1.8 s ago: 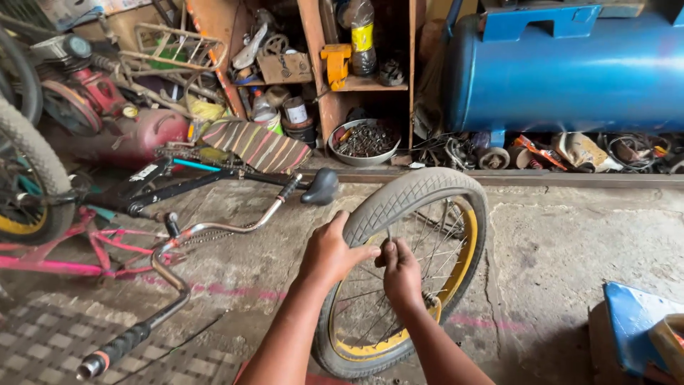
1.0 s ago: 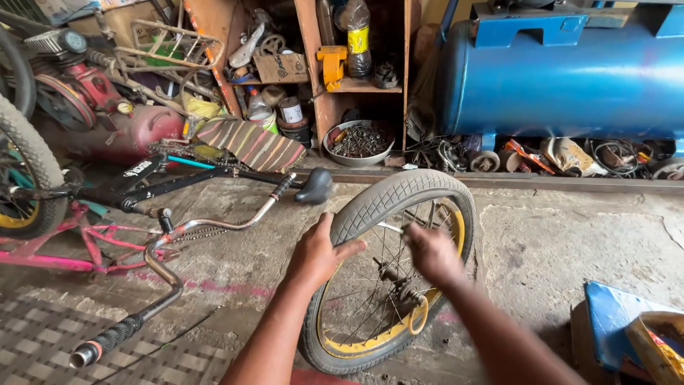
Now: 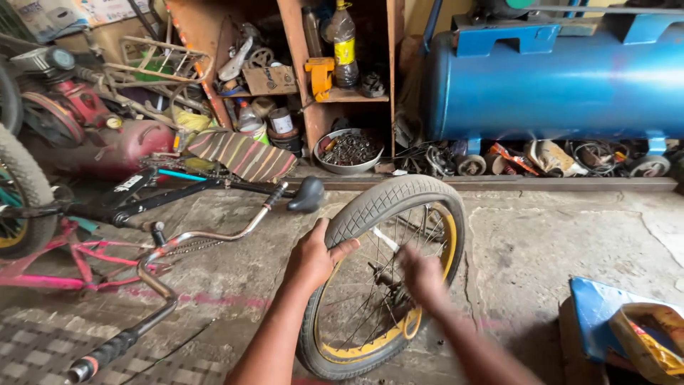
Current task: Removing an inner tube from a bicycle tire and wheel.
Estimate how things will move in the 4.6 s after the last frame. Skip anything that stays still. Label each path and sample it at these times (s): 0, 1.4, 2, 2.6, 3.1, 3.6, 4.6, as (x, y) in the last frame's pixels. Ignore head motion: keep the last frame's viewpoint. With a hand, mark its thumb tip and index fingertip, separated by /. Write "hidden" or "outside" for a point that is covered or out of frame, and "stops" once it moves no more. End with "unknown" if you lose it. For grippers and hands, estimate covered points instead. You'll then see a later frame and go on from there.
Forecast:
bicycle wheel with yellow rim and gray tire: (382, 278) (400, 268) (385, 279) (381, 286) (381, 279) stops
metal tire lever: (389, 243) (442, 238) hidden hidden (398, 229) (382, 236) (394, 220)
left hand: (361, 242)/(334, 227) (370, 274)/(336, 232) (372, 236)/(341, 218) (372, 237)/(354, 219) (370, 239)/(341, 216) (357, 245)/(337, 216) (360, 237)/(338, 213)
right hand: (408, 248)/(394, 260) (442, 247)/(440, 247) (415, 209)/(417, 211) (413, 211)/(418, 213) (398, 239)/(404, 244) (390, 248)/(389, 249) (413, 233)/(408, 223)

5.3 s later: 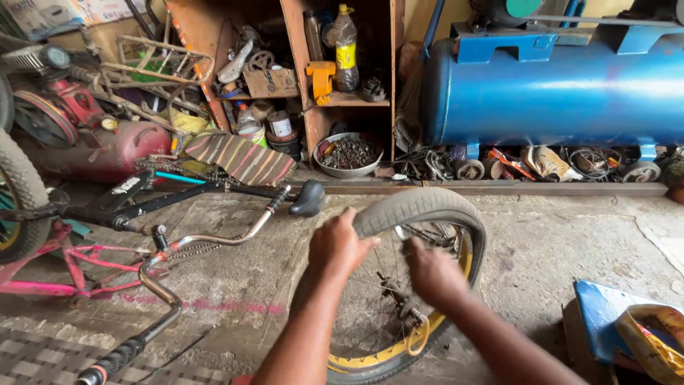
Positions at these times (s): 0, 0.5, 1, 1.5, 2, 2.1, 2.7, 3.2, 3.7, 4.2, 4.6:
bicycle wheel with yellow rim and gray tire: (388, 287) (388, 290) (391, 291) (396, 294) (393, 299) (393, 298) (402, 294) (401, 294) (404, 290) (400, 295) (397, 309)
metal tire lever: (403, 237) (390, 244) (399, 244) (414, 263) hidden hidden hidden hidden (396, 248) (404, 256) (432, 252)
left hand: (377, 243)/(355, 216) (382, 243)/(359, 217) (390, 245)/(367, 219) (388, 257)/(357, 214) (376, 254)/(346, 237) (376, 254)/(347, 237) (381, 250)/(352, 235) (383, 254)/(357, 241) (380, 263)/(351, 234) (354, 318)/(320, 261) (365, 283)/(345, 249)
right hand: (410, 253)/(411, 256) (379, 252)/(375, 253) (386, 252)/(376, 256) (424, 271)/(418, 270) (412, 220)/(417, 228) (413, 217)/(416, 224) (402, 218)/(405, 223) (376, 229)/(391, 227) (406, 256)/(402, 263) (410, 268)/(403, 272) (427, 259)/(415, 261)

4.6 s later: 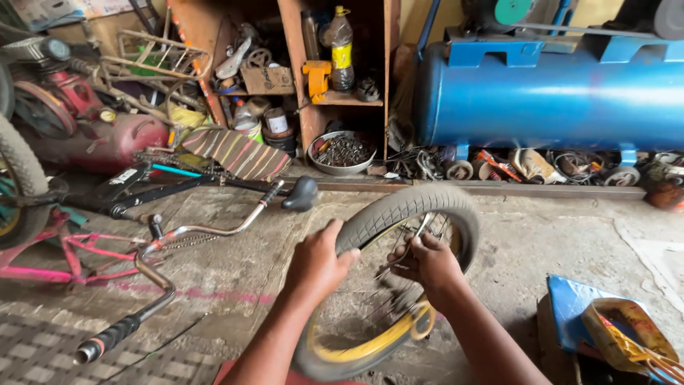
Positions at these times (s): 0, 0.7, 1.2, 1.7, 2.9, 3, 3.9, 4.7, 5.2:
bicycle wheel with yellow rim and gray tire: (386, 281) (367, 288) (367, 285) (366, 283) (375, 283) (376, 282) (394, 272) (391, 289) (391, 283)
metal tire lever: (420, 232) (410, 246) (371, 235) hidden (383, 235) (394, 231) (384, 231) hidden hidden
left hand: (358, 257)/(341, 227) (351, 237)/(334, 209) (357, 234)/(334, 206) (362, 230)/(333, 217) (370, 236)/(349, 204) (367, 228)/(343, 193) (366, 231)/(345, 204) (371, 241)/(361, 203) (386, 229)/(371, 204)
right hand: (415, 239)/(404, 241) (411, 249)/(401, 250) (385, 253)/(380, 257) (415, 218)/(413, 221) (380, 254)/(376, 260) (400, 248)/(398, 257) (400, 217)/(386, 226) (424, 224)/(422, 223) (421, 208)/(421, 217)

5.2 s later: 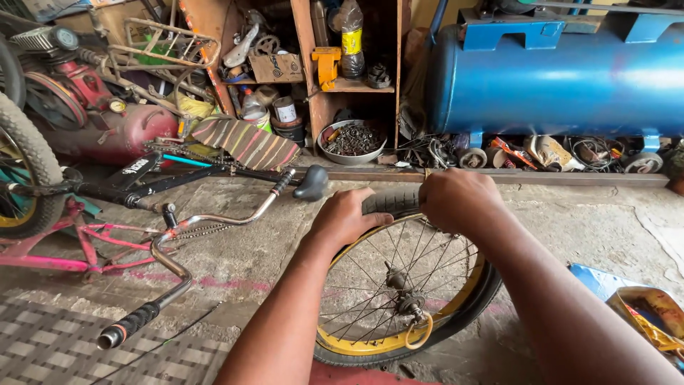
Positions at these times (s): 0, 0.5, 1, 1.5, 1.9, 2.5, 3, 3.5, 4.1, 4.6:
bicycle wheel with yellow rim and gray tire: (398, 278) (396, 274) (397, 278) (409, 268) (390, 271) (396, 265) (409, 265) (407, 266) (403, 262) (413, 257)
metal tire lever: hidden (395, 218) (395, 229) (419, 217) (439, 213) (416, 213) hidden hidden (391, 217) (416, 210)
left hand: (393, 223)/(377, 197) (380, 226)/(363, 197) (369, 235)/(359, 199) (357, 249)/(340, 207) (371, 224)/(351, 192) (372, 224)/(355, 190) (383, 224)/(377, 200) (386, 225)/(377, 200) (358, 232)/(363, 180) (370, 250)/(349, 211)
right hand: (428, 201)/(429, 210) (407, 222)/(408, 232) (394, 236)/(395, 241) (416, 216)/(408, 223) (446, 227)/(447, 229) (423, 219)/(420, 227) (430, 198)/(428, 206) (422, 212)/(425, 221) (388, 234)/(389, 233) (402, 220)/(392, 230)

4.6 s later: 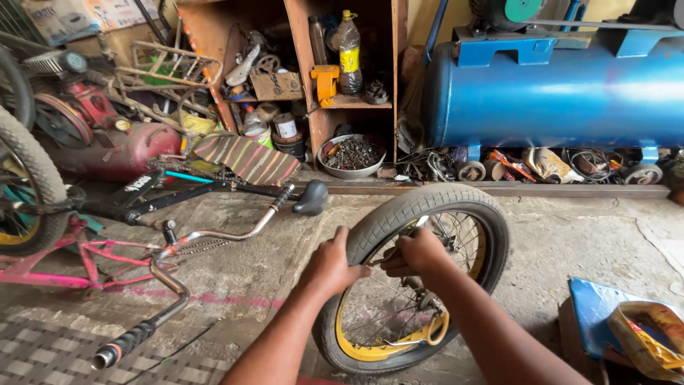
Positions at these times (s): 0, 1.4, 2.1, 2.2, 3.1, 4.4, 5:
bicycle wheel with yellow rim and gray tire: (410, 278) (417, 283) (404, 283) (402, 284) (394, 276) (393, 279) (394, 283)
metal tire lever: (413, 231) hidden (395, 239) (392, 242) (408, 234) (476, 277) hidden
left hand: (368, 271)/(346, 233) (383, 256)/(382, 225) (368, 260)/(355, 217) (363, 266)/(348, 213) (354, 250)/(348, 208) (361, 233)/(346, 208) (373, 244)/(362, 231)
right hand: (399, 240)/(389, 251) (425, 223)/(425, 232) (412, 245)/(408, 250) (404, 250)/(399, 254) (411, 231)/(401, 233) (429, 247)/(433, 256) (440, 223)/(431, 233)

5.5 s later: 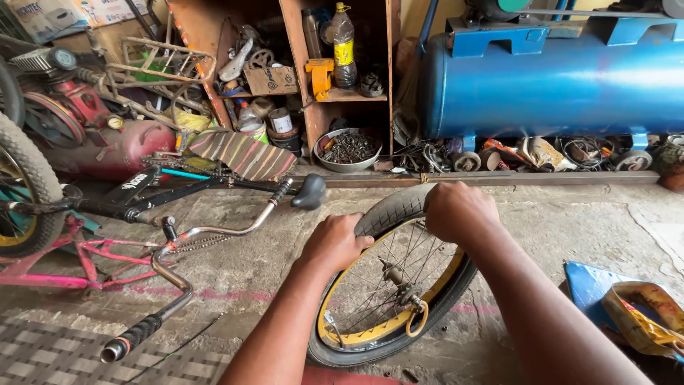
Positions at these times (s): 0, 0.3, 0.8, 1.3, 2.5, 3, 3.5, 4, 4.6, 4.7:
bicycle wheel with yellow rim and gray tire: (393, 275) (402, 277) (387, 272) (391, 273) (394, 274) (391, 273) (389, 272) (394, 261) stops
metal tire lever: hidden hidden (390, 228) (369, 237) hidden (385, 243) (394, 269) (345, 303) (332, 272) (335, 268)
left hand: (373, 242)/(364, 229) (383, 245)/(370, 231) (353, 246)/(333, 205) (349, 243)/(338, 208) (361, 245)/(350, 214) (359, 254)/(344, 211) (363, 245)/(352, 200) (337, 256)/(332, 221) (336, 254)/(342, 227) (335, 254)/(342, 228)
right hand: (450, 210)/(448, 225) (445, 211)/(448, 222) (394, 236)/(382, 241) (372, 231)/(365, 240) (398, 210)/(405, 213) (381, 250)/(377, 260) (388, 274)/(378, 278) (343, 300)/(337, 299) (335, 263)/(328, 264) (339, 258)/(330, 259)

